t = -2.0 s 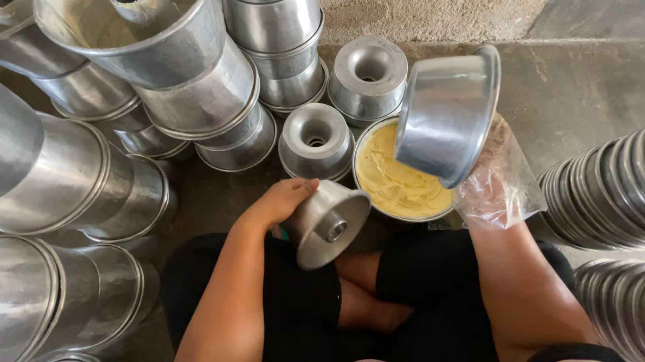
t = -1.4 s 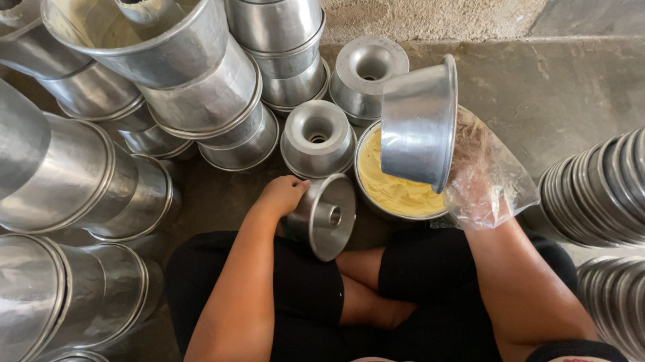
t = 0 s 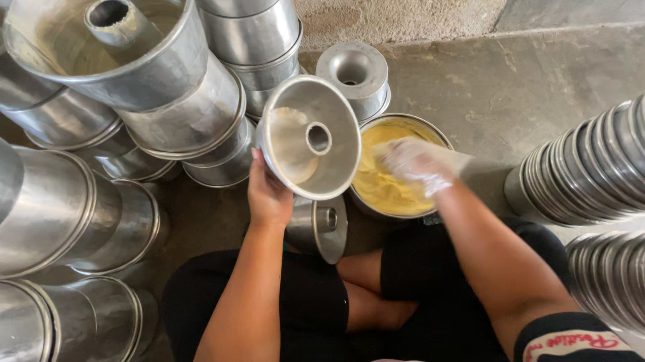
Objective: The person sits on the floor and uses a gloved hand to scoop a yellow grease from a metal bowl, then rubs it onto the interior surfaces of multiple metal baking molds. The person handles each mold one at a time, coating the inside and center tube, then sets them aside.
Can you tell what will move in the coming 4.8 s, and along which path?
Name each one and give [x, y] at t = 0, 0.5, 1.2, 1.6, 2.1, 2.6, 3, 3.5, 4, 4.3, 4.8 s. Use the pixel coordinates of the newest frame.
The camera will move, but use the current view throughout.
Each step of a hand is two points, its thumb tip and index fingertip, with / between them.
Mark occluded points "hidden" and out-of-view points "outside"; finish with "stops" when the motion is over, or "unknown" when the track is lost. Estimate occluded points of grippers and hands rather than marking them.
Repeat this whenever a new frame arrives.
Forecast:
aluminum tube cake mold: [308, 138] [324, 163] [311, 173] [316, 179] [317, 171] [350, 188] [329, 186] [330, 175] [335, 199] [321, 183] [335, 197]
left hand: [253, 153]/[274, 136] [317, 181]/[307, 160] [308, 195]/[298, 172] [284, 175]/[299, 159] [284, 167]/[305, 156] [340, 213]/[330, 183] [320, 175]/[335, 169] [310, 173]/[327, 168] [336, 213]/[337, 189] [295, 176]/[311, 172] [284, 169]/[315, 165]
right hand: [382, 158]/[381, 145] [316, 208]/[303, 172] [323, 200]/[308, 179] [322, 190]/[313, 163] [348, 188]/[334, 159] [337, 167]/[326, 144] [326, 197]/[315, 172] [349, 180]/[336, 162] [345, 164]/[339, 143] [315, 233]/[304, 200] [341, 199]/[330, 176]

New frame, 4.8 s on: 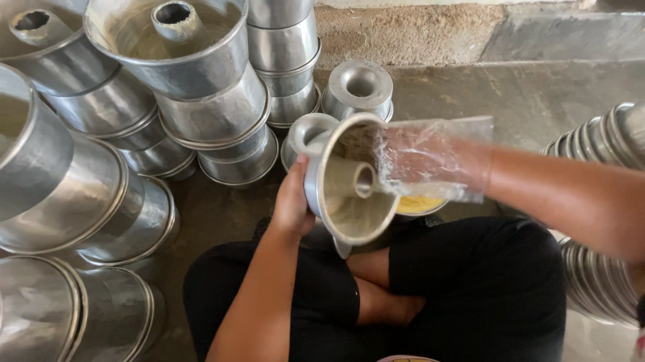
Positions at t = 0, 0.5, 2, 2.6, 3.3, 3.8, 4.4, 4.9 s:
aluminum tube cake mold: [353, 181] [333, 169] [342, 102] [323, 103] [316, 105] stops
aluminum tube cake mold: [340, 248] [340, 248] [340, 248] [330, 212] [333, 219] [347, 175] [331, 143] [355, 190]
left hand: [305, 156]/[330, 155] [311, 172]/[326, 164] [310, 140]/[308, 129] [320, 184]/[305, 203] [331, 182]/[318, 205] [290, 146]/[318, 152] [322, 182]/[326, 168] [311, 161]/[334, 165]
right hand: [363, 178]/[349, 162] [347, 188]/[333, 176] [359, 111]/[350, 111] [347, 113]/[340, 108] [385, 160]/[377, 154] [415, 129]/[414, 125] [330, 191]/[317, 160] [361, 165]/[342, 153]

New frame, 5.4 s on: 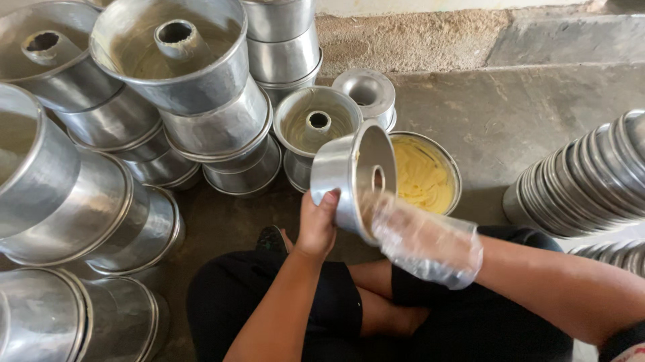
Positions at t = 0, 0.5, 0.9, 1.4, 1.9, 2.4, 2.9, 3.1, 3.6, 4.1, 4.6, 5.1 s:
aluminum tube cake mold: [354, 182] [360, 196] [370, 189] [383, 198] [368, 198] [382, 212] [369, 190] [359, 173] [370, 201] [365, 188] [413, 170] [324, 102]
left hand: [324, 193]/[342, 177] [347, 191]/[359, 187] [342, 187]/[367, 182] [373, 212]/[377, 201] [322, 183]/[350, 176] [332, 181]/[366, 182] [320, 196]/[349, 182] [334, 201]/[358, 192] [336, 201]/[357, 192] [363, 195]/[367, 192] [424, 227]/[397, 178] [354, 127]/[337, 89]
right hand: [371, 226]/[354, 220] [367, 182]/[353, 181] [381, 175]/[361, 178] [393, 157]/[376, 159] [368, 233]/[351, 229] [419, 163]/[396, 159] [369, 231]/[353, 221] [375, 187]/[361, 170] [388, 197]/[372, 190] [408, 184]/[390, 178] [430, 140]/[407, 136] [434, 123]/[419, 118]

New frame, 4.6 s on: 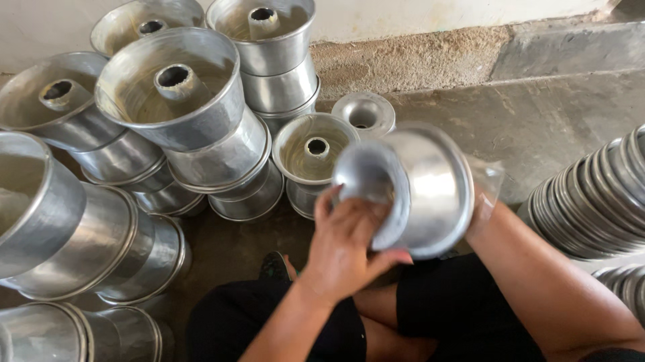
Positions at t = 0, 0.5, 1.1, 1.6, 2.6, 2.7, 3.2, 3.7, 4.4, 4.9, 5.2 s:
aluminum tube cake mold: [405, 193] [320, 120] [325, 125] [333, 136] stops
small nested stack of aluminum molds: hidden hidden hidden hidden outside outside outside outside outside [392, 233] [384, 271]
aluminum tube cake mold: hidden hidden hidden hidden hidden hidden hidden hidden outside [396, 227] [386, 265]
left hand: [411, 258]/[383, 207] [343, 153]/[324, 117] [346, 157]/[331, 125] [389, 140]/[379, 107] outside outside outside outside [492, 127]/[509, 126] [308, 204]/[342, 204] [343, 245]/[341, 223]
right hand: [419, 164]/[397, 159] [425, 145]/[411, 138] [419, 142]/[403, 139] [455, 132]/[448, 116] outside outside outside outside outside [436, 289]/[425, 284] [428, 321]/[414, 313]

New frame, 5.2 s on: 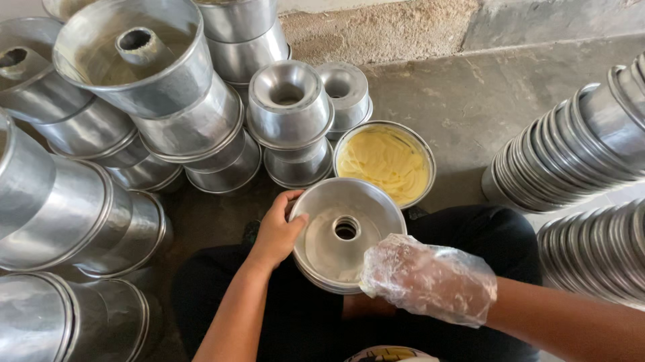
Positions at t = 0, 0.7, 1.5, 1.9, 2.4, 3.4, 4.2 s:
small nested stack of aluminum molds: [346, 237] [328, 232] [317, 222] [340, 237] [341, 240] [370, 290] [365, 295]
aluminum tube cake mold: [347, 231] [330, 229] [317, 220] [341, 236] [344, 236] [375, 287] [385, 282]
left hand: [306, 214]/[304, 193] [292, 201]/[282, 196] [283, 188]/[279, 185] [300, 205]/[297, 198] [304, 218]/[299, 204] [326, 261]/[332, 239] [343, 259]/[340, 234]
right hand: [385, 280]/[373, 274] [362, 234]/[353, 226] [372, 160]/[368, 151] [403, 174]/[385, 171] unknown

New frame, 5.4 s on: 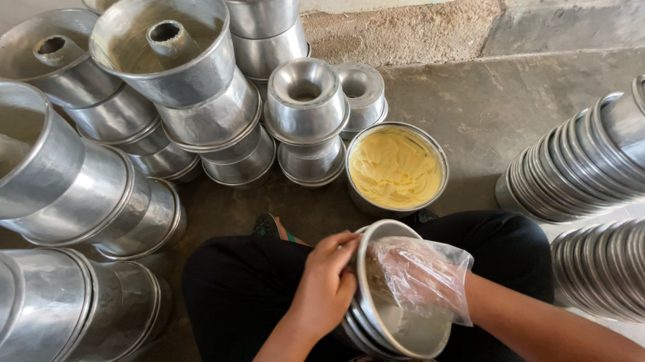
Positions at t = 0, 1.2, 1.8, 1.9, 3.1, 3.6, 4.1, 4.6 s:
aluminum tube cake mold: [401, 289] [396, 279] [344, 191] [352, 192] [371, 172] [369, 170] [373, 169] [367, 167]
left hand: [351, 267]/[361, 235] [370, 310]/[349, 222] [343, 231]/[346, 202] [356, 240]/[351, 203] [350, 170]/[364, 164] [337, 165]/[361, 160] [342, 172]/[364, 163] [343, 174]/[357, 169]

